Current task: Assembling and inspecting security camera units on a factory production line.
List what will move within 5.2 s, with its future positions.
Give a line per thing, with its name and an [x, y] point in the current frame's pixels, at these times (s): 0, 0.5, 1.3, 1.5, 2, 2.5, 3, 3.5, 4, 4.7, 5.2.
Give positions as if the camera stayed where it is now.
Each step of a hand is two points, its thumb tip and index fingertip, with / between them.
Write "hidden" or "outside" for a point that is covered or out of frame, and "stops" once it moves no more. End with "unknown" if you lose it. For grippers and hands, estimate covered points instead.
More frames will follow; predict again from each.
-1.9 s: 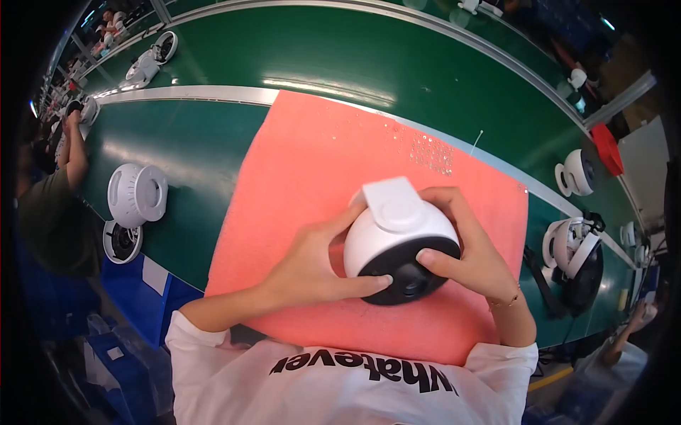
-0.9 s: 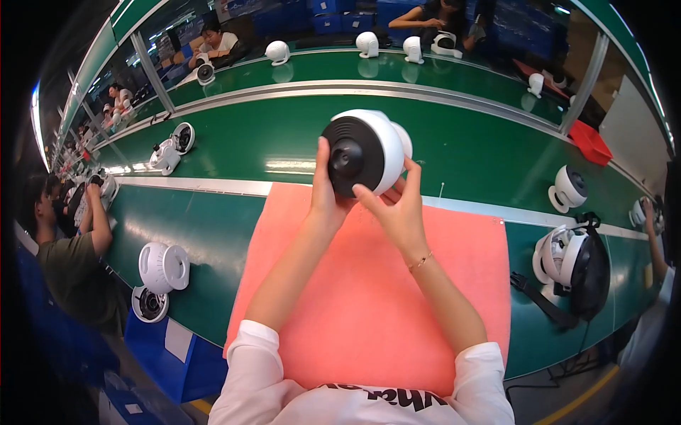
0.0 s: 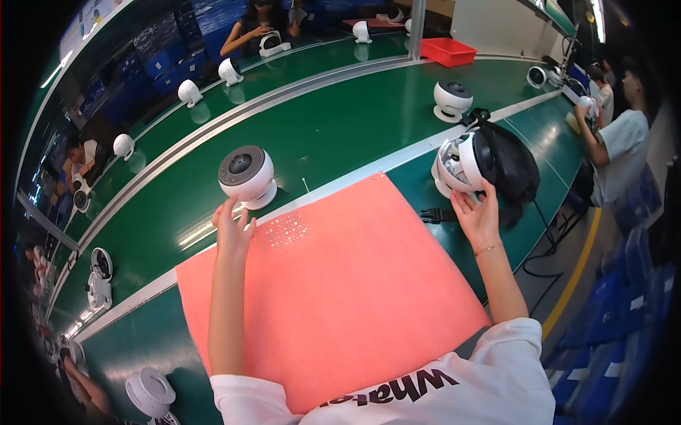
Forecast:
white dome security camera with black face: [464, 165] [466, 160] [365, 264] [356, 281] [356, 288] [350, 277] [354, 271] [356, 270] [358, 272] [363, 263] [354, 267]
left hand: [237, 195]/[223, 205] [451, 167]/[423, 165] [321, 271]/[323, 245] [312, 300]/[310, 272] [340, 348]/[328, 307] [345, 344]/[334, 309] [350, 336]/[338, 306] [353, 329]/[332, 310] [355, 335]/[331, 315] [347, 305]/[330, 295] [337, 271]/[339, 277]
right hand: [487, 182]/[471, 188] [500, 139]/[486, 145] [400, 275]/[401, 238] [400, 328]/[415, 280] [403, 338]/[419, 300] [397, 334]/[392, 292] [395, 338]/[399, 286] [398, 328]/[393, 277] [409, 326]/[395, 270] [392, 315]/[402, 227] [389, 300]/[391, 224]

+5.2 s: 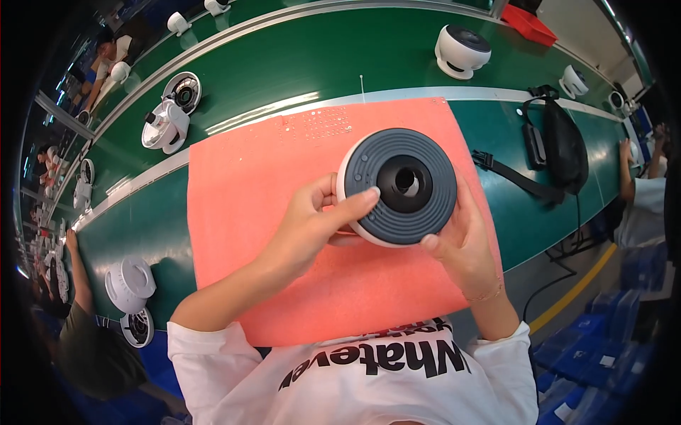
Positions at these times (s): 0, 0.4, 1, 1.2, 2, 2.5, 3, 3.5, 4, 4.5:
white dome security camera with black face: [397, 187] [398, 197] [377, 225] [367, 232] [322, 246] [302, 259] [276, 263] [246, 280] [222, 291] [195, 298]
left hand: [374, 187]/[368, 195] [370, 223]/[354, 204] [350, 277]/[330, 236] [341, 294]/[337, 250] [289, 295]/[284, 258] [267, 302]/[259, 269] [243, 301]/[233, 275] [236, 323]/[220, 278] [216, 328]/[193, 268] [188, 329]/[177, 285]
right hand: [417, 239]/[441, 160] [406, 252]/[454, 162] [394, 292]/[446, 196] [380, 310]/[407, 255] [315, 328]/[331, 303] [299, 342]/[306, 326] [308, 336]/[277, 330] [265, 352]/[270, 302] [246, 351]/[224, 314] [228, 356]/[208, 322]

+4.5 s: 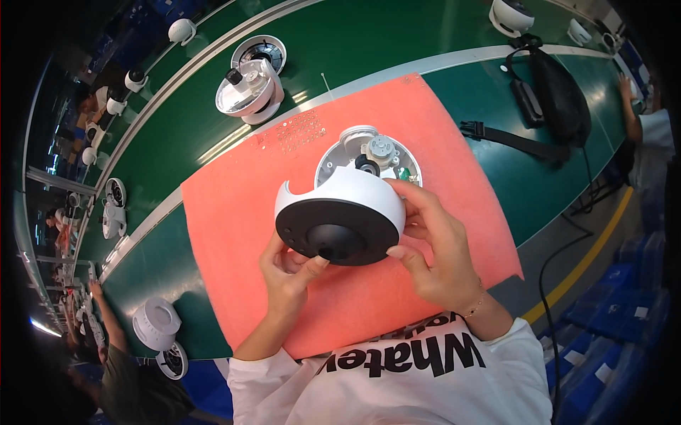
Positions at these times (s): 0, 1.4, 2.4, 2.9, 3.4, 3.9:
white dome security camera with black face: [348, 200] [342, 216] [338, 205] [332, 201] [318, 209] [237, 179]
left hand: [325, 257]/[305, 217] [345, 238]/[322, 214] [326, 216]/[290, 220] [316, 214]/[276, 216] [306, 201]/[323, 193] [280, 209]/[241, 128]
right hand: [390, 250]/[391, 185] [387, 249]/[416, 135] [387, 195]/[416, 196] [378, 168]/[408, 182] [350, 179]/[348, 171] [259, 186]/[288, 114]

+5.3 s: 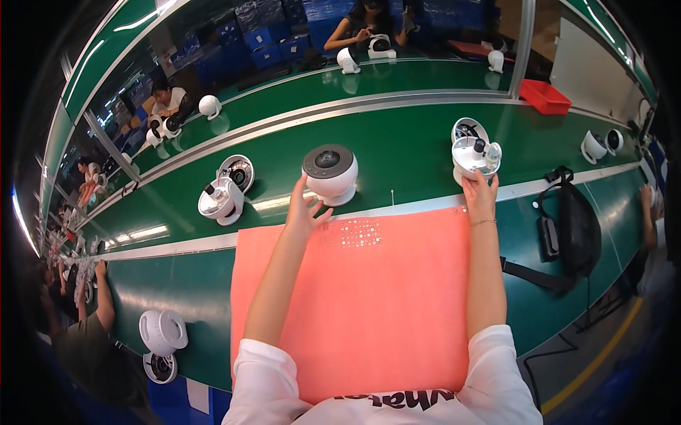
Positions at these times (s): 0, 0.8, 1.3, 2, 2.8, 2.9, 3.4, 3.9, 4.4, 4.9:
white dome security camera with black face: [330, 174] [488, 165] stops
white dome security camera with black face: [475, 154] [325, 306] [336, 317] [363, 315] [364, 315] [365, 315] [362, 317] [352, 316] [343, 298] [349, 306]
left hand: [306, 174]/[307, 188] [257, 286]/[306, 283] [271, 316]/[300, 316] [338, 366]/[338, 329] [344, 369]/[345, 336] [349, 368]/[344, 330] [353, 364]/[333, 324] [332, 353]/[310, 318] [328, 326]/[313, 292] [336, 336]/[299, 286]
right hand: [477, 167]/[490, 168] [382, 277]/[366, 262] [286, 374]/[257, 348] [386, 363]/[400, 311] [380, 370]/[387, 329] [378, 364]/[390, 324] [381, 354]/[363, 301] [380, 357]/[375, 310] [370, 327]/[371, 284] [382, 326]/[377, 294]

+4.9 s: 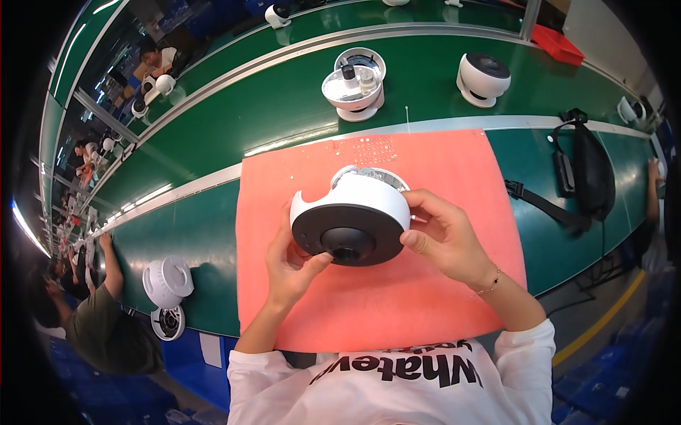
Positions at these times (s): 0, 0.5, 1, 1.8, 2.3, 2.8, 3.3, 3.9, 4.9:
white dome security camera with black face: [351, 218] [376, 198] [389, 192] [354, 213] [343, 195] [343, 173] [379, 168] [361, 146] [341, 151]
white dome security camera with black face: [354, 86] [354, 86] [354, 86] [354, 86] [354, 86] [446, 74] [470, 125] [458, 125] [458, 125]
left hand: [334, 255]/[290, 193] [334, 258]/[291, 202] [328, 243]/[292, 192] [345, 197]/[320, 156] [309, 184]/[331, 185] [355, 253]/[341, 196] [356, 266]/[352, 231] [374, 250]/[349, 223] [372, 225]/[338, 234]
right hand: [395, 241]/[387, 203] [400, 236]/[391, 197] [389, 230]/[389, 183] [384, 224]/[403, 152] [458, 86]/[457, 93] [465, 90]/[465, 92] [512, 158]/[504, 151] [422, 207]/[419, 169] [403, 222]/[377, 190]

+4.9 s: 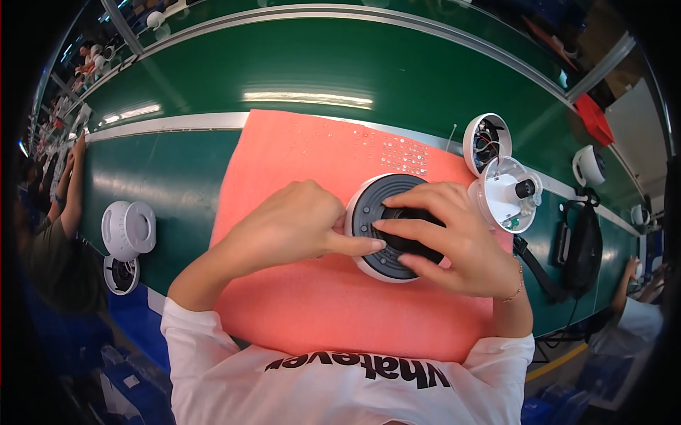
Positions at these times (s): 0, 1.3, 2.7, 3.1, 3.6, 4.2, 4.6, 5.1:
white dome security camera with black face: [394, 227] [393, 250] [374, 68] [425, 74] stops
white dome security camera with black face: [502, 178] [502, 178] [490, 170] [500, 188] [467, 238] [472, 241] [474, 267] [472, 257]
left hand: [366, 252]/[323, 245] [377, 270]/[361, 184] [344, 53]/[345, 66] [371, 125]/[374, 128] [411, 248]/[430, 235] [414, 254]/[419, 222] [433, 314]/[455, 264] [447, 315]/[470, 276]
right hand: [404, 266]/[391, 222] [393, 230]/[415, 172] [453, 101]/[466, 92] [458, 149]/[465, 99] [435, 310]/[426, 291] [425, 301]/[426, 290] [479, 337]/[511, 287] [491, 314]/[504, 274]

